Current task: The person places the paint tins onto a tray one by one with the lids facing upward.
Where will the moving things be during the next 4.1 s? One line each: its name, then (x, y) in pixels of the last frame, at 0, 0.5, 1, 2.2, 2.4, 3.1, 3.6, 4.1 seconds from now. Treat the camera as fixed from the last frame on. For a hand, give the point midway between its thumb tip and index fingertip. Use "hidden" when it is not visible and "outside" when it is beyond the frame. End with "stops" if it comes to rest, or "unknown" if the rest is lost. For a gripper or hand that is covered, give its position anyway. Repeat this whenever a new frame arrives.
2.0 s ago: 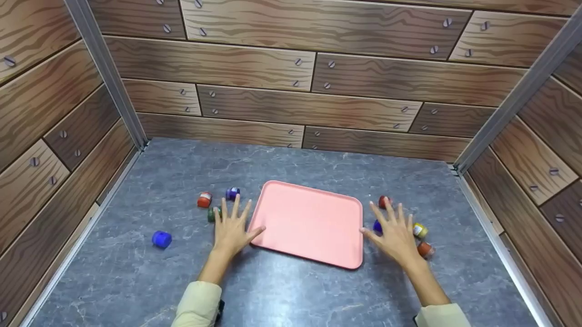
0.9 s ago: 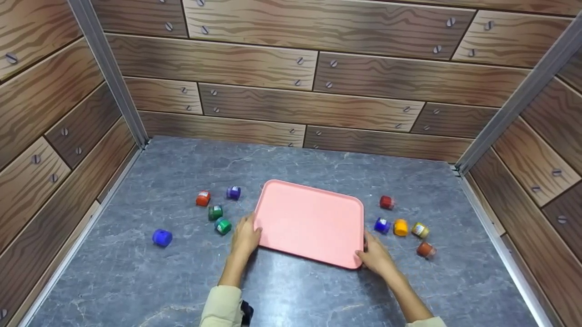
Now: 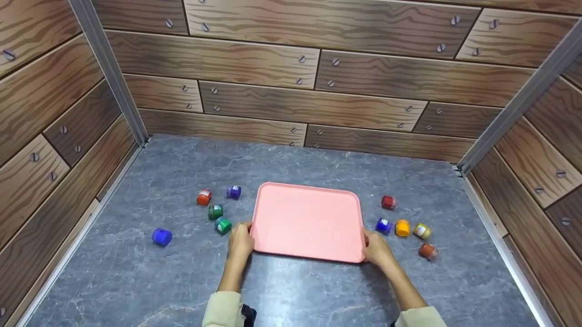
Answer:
right hand: (370, 239) (371, 241) (373, 242) (389, 230) (387, 230) (379, 230) (381, 230) (381, 223)

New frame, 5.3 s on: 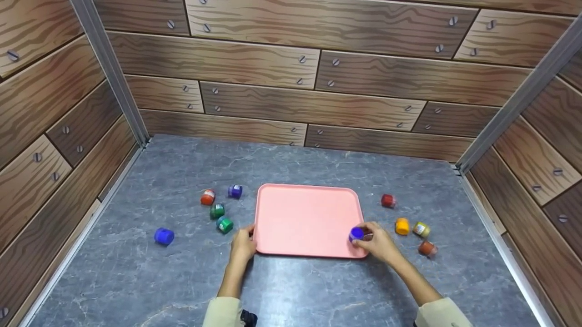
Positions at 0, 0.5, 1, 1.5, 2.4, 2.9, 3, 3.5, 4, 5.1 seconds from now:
brown paint tin: (427, 249) (427, 249) (427, 249) (427, 249) (426, 249) (425, 249) (424, 249) (421, 248) (420, 248) (403, 233)
right hand: (361, 238) (364, 245) (364, 246) (385, 231) (430, 246) (432, 249) (430, 249) (425, 251) (423, 250) (406, 236)

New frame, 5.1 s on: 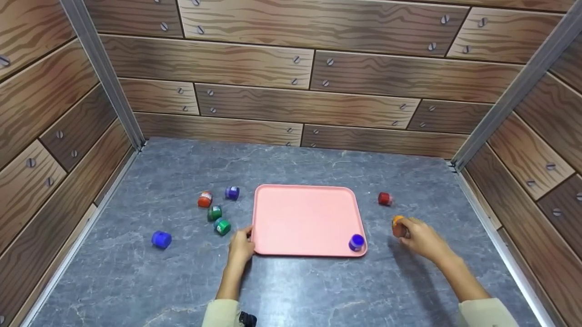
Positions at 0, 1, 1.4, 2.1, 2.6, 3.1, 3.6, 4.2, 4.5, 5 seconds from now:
brown paint tin: (400, 231) (376, 220) (370, 221) (362, 226) (358, 225) stops
right hand: (403, 233) (378, 225) (373, 225) (367, 227) (363, 226) (362, 228) (368, 225) (391, 212) (400, 210) (404, 217)

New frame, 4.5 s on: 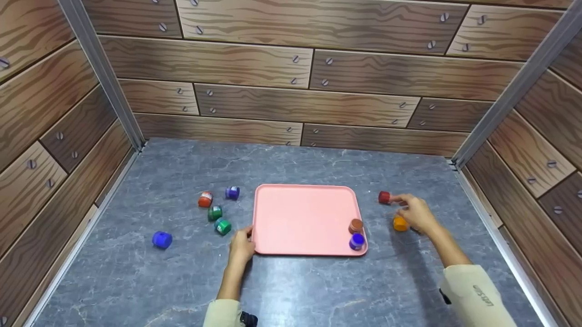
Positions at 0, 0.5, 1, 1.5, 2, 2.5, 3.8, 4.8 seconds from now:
orange paint tin: (400, 223) (400, 223) (400, 224) (399, 225) (396, 224) (396, 225) (391, 213) (380, 212)
right hand: (400, 208) (405, 216) (403, 220) (406, 226) (401, 224) (401, 225) (396, 218) (385, 215)

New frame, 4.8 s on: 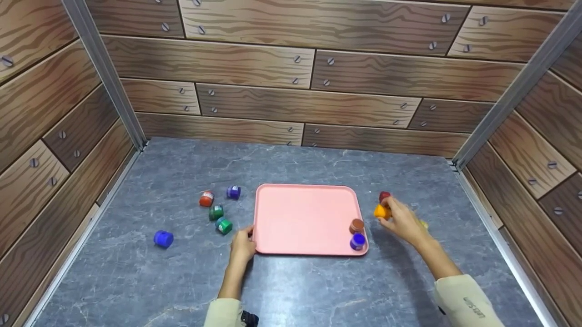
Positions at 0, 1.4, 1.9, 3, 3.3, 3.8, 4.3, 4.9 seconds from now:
orange paint tin: (381, 212) (370, 205) (362, 206) (352, 211) stops
right hand: (385, 215) (374, 208) (366, 209) (357, 212) (367, 206) (419, 208) (429, 230) (426, 231)

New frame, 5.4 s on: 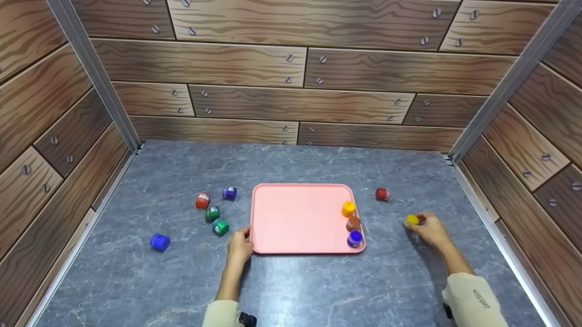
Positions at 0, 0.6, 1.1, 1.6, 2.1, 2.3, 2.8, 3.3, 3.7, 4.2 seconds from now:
yellow paint tin: (411, 222) (407, 221) (398, 218) (390, 219) (382, 221) (377, 221) (367, 218) (351, 222) (344, 233) (342, 237)
right hand: (415, 224) (411, 224) (402, 220) (394, 221) (386, 222) (382, 222) (373, 220) (356, 224) (349, 236) (348, 240)

